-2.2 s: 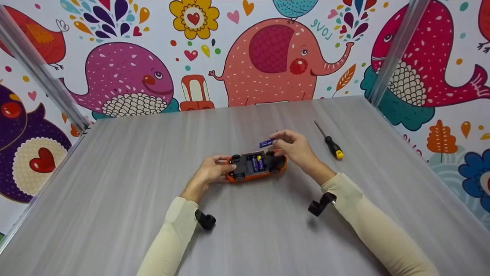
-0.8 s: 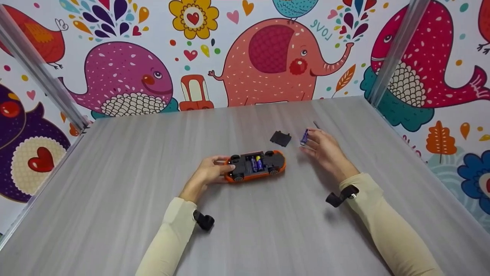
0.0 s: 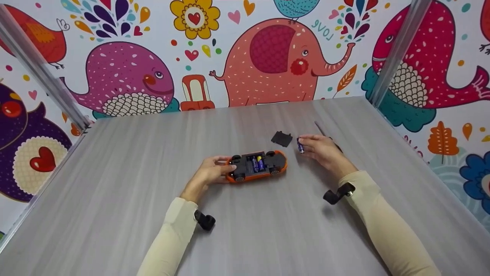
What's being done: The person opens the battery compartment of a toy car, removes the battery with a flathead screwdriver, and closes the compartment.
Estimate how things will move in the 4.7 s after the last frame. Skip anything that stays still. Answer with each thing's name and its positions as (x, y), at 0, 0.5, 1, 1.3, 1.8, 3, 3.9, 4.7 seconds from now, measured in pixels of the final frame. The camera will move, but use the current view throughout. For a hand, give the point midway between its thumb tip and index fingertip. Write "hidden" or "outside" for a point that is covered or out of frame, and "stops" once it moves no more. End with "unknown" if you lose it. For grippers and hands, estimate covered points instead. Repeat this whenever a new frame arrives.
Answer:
right hand: (297, 142) (296, 145) (298, 149) (299, 149) (299, 144) (258, 162) (254, 168) (253, 169)

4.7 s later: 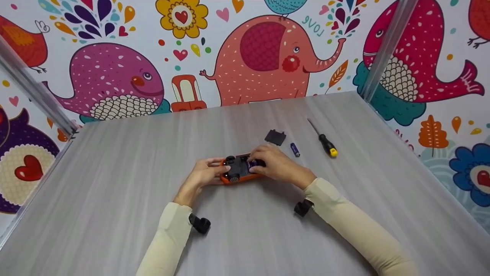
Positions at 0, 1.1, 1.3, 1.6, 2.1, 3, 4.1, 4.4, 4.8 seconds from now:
purple battery: (250, 165) (249, 168) (249, 169) (249, 166) (248, 165) (258, 149) (299, 137) (301, 139) (301, 145)
right hand: (248, 170) (244, 174) (246, 175) (246, 174) (245, 170) (257, 147) (294, 131) (298, 134) (298, 140)

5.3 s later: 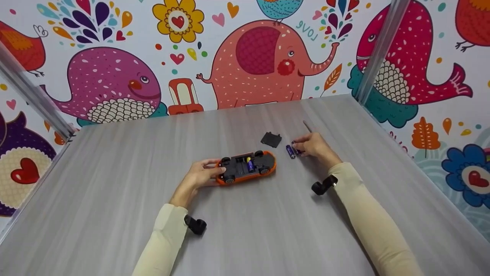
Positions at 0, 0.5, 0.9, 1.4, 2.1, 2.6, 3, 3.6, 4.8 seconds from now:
right hand: (292, 148) (292, 149) (292, 148) (286, 141) (263, 150) (250, 164) (246, 168) stops

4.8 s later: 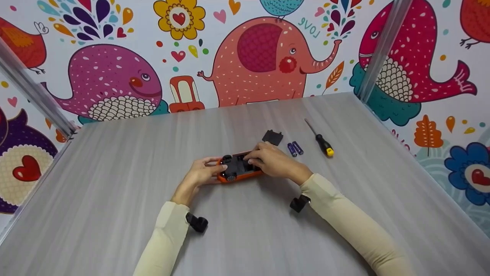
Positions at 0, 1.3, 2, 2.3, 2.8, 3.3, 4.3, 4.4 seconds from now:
purple battery with yellow end: hidden (246, 160) (256, 150) (270, 144) (286, 132) (298, 130) (303, 143) (303, 143)
right hand: (246, 165) (241, 158) (253, 144) (267, 137) (283, 130) (297, 129) (301, 145) (301, 145)

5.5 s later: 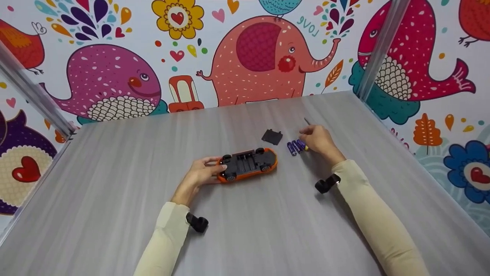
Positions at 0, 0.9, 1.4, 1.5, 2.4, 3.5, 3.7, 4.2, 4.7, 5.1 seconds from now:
orange toy car: (247, 165) (247, 165) (247, 164) (246, 163) (247, 160) (246, 153) (246, 154) (245, 158) (245, 161) (243, 163)
left hand: (224, 167) (224, 167) (224, 168) (224, 168) (228, 167) (244, 172) (242, 171) (239, 168) (237, 168) (240, 171)
right hand: (299, 139) (274, 155) (271, 165) (268, 165) (266, 153) (258, 150) (258, 150) (256, 152) (255, 155) (253, 158)

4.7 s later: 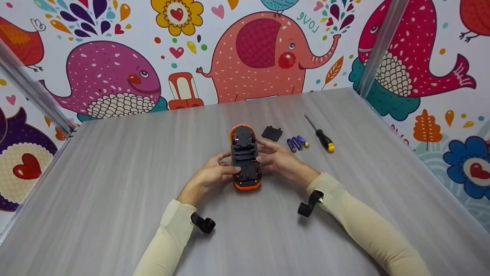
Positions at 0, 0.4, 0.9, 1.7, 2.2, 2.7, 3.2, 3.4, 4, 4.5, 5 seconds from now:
right hand: (255, 152) (253, 155) (252, 157) (257, 160) (257, 142) (263, 127) (274, 125) (275, 124) (276, 130) stops

